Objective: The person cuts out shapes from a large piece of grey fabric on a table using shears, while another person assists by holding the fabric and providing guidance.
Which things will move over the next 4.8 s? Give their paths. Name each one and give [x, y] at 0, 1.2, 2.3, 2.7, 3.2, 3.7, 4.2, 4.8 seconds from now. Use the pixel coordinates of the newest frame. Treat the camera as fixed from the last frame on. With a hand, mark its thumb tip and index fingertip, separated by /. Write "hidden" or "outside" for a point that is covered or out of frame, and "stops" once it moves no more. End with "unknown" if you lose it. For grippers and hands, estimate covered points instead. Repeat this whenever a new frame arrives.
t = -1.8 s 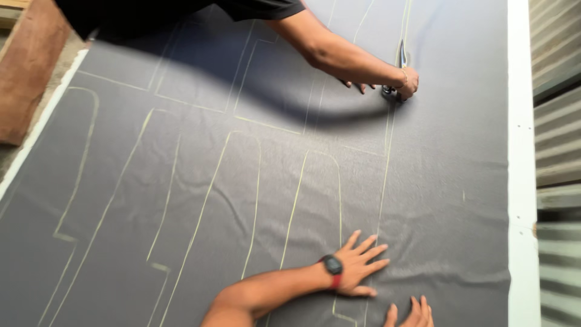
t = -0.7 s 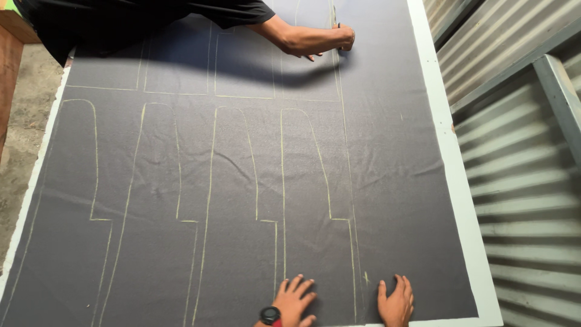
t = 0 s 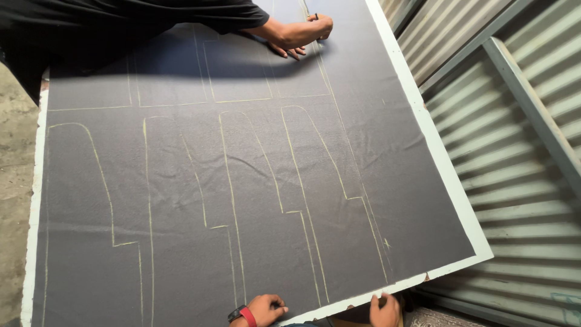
left hand: [287, 308]/[283, 307] [278, 294]/[278, 307] [278, 292]/[277, 307] [278, 292]/[277, 307] [278, 292]/[277, 308] [278, 292]/[277, 307] [278, 293]/[277, 308] [270, 260]/[274, 264]
right hand: [370, 284]/[385, 280] [358, 291]/[360, 300] [359, 289]/[357, 302] [357, 288]/[355, 302] [356, 286]/[355, 301] [355, 283]/[353, 302] [355, 286]/[352, 303] [349, 259]/[351, 257]

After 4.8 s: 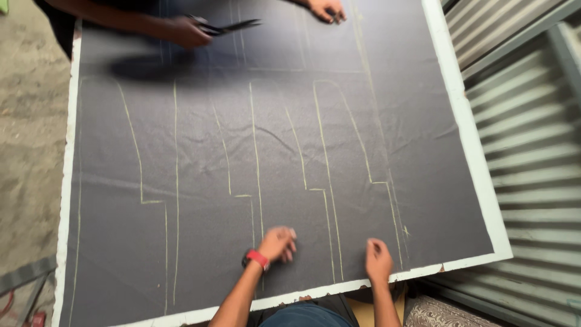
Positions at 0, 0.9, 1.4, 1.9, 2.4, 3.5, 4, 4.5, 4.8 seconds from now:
left hand: [291, 231]/[295, 236] [138, 240]/[146, 243] [70, 279]/[53, 284] [81, 271]/[74, 277] [82, 269]/[76, 278] outside outside [40, 87]/[44, 95] [72, 24]/[74, 21]
right hand: [370, 240]/[371, 238] [318, 220]/[324, 224] [220, 273]/[229, 272] [218, 268]/[234, 275] [213, 265]/[225, 275] [123, 261]/[161, 257] [141, 241]/[157, 249] [150, 228]/[154, 241] unknown

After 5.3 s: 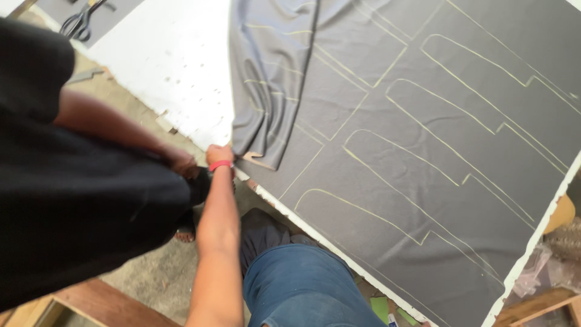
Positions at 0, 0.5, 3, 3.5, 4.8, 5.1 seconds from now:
grey fabric with chalk outlines: [404, 118] [384, 105] [348, 99] hidden [334, 139] [334, 139]
left hand: [227, 142]/[222, 147] [119, 85]/[120, 88] outside unknown
right hand: [453, 296]/[471, 310] [432, 272]/[450, 286] [354, 209]/[369, 226] [363, 209]/[377, 216] [389, 291]/[416, 301] [393, 300]/[420, 310]

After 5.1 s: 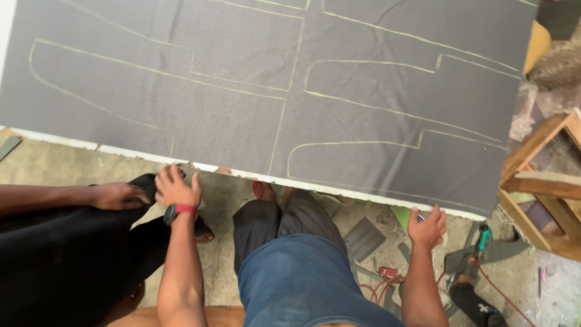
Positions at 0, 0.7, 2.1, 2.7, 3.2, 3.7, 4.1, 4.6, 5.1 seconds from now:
black-handled tailor's shears: hidden hidden hidden outside [151, 110] [352, 207] [445, 212] [502, 175] [516, 148]
left hand: [197, 177]/[172, 164] [254, 222]/[234, 218] [136, 135]/[135, 134] outside [138, 100]/[139, 104] [350, 193]/[353, 199] [401, 242]/[398, 239] [465, 217]/[459, 220] [480, 210]/[476, 225]
right hand: [411, 206]/[437, 202] [361, 150]/[368, 134] [336, 128]/[334, 126] [276, 105]/[275, 103] [249, 119]/[243, 114] [384, 232]/[370, 228] [445, 225]/[449, 224] [505, 195]/[515, 195] [530, 165]/[538, 163]

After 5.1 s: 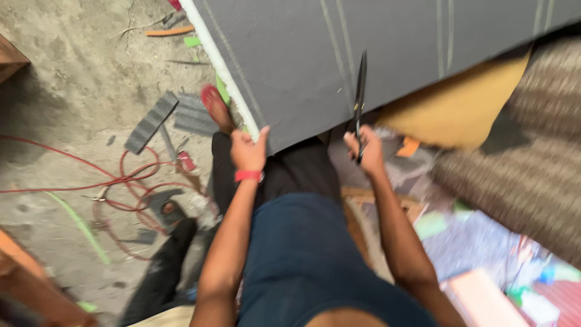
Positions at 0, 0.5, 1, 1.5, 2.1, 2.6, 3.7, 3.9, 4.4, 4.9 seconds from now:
grey fabric with chalk outlines: [350, 50] [350, 50] [359, 75] [364, 60] [354, 69] [352, 74] [344, 78] stops
black-handled tailor's shears: [359, 109] [378, 165] [381, 153] [378, 148] [371, 129] [370, 132] [368, 122] [368, 120] [368, 113] [367, 102]
left hand: [268, 125]/[251, 135] [344, 116]/[349, 119] [346, 117]/[353, 120] stops
right hand: [347, 134]/[354, 141] [371, 187]/[373, 187] [383, 177]/[384, 175] [379, 171]/[379, 169] [372, 151]/[372, 150] [369, 156]/[377, 155] [366, 146]/[375, 147] [366, 145]/[374, 146] [362, 135]/[372, 139] [362, 126]/[372, 129]

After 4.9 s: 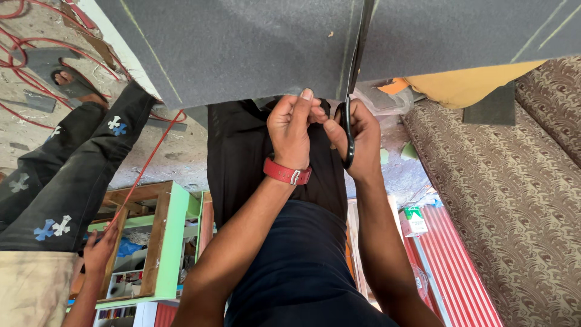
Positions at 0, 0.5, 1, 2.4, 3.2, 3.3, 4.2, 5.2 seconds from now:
grey fabric with chalk outlines: [309, 44] [315, 31] [320, 24] outside stops
black-handled tailor's shears: [351, 80] [355, 68] [354, 63] [343, 57] [348, 59] [345, 57] [339, 35] [347, 54]
left hand: [306, 95]/[315, 104] [305, 95]/[314, 105] [303, 95]/[313, 105] [342, 127]/[333, 96] [361, 100]/[371, 79] [339, 100]/[352, 75] [303, 116]/[322, 92] [297, 102]/[313, 88]
right hand: [327, 122]/[341, 126] [328, 120]/[340, 119] [326, 119]/[338, 117] [311, 111]/[336, 103] [320, 115]/[328, 95] [318, 111]/[325, 107] [314, 87]/[319, 90] [322, 101]/[332, 104]

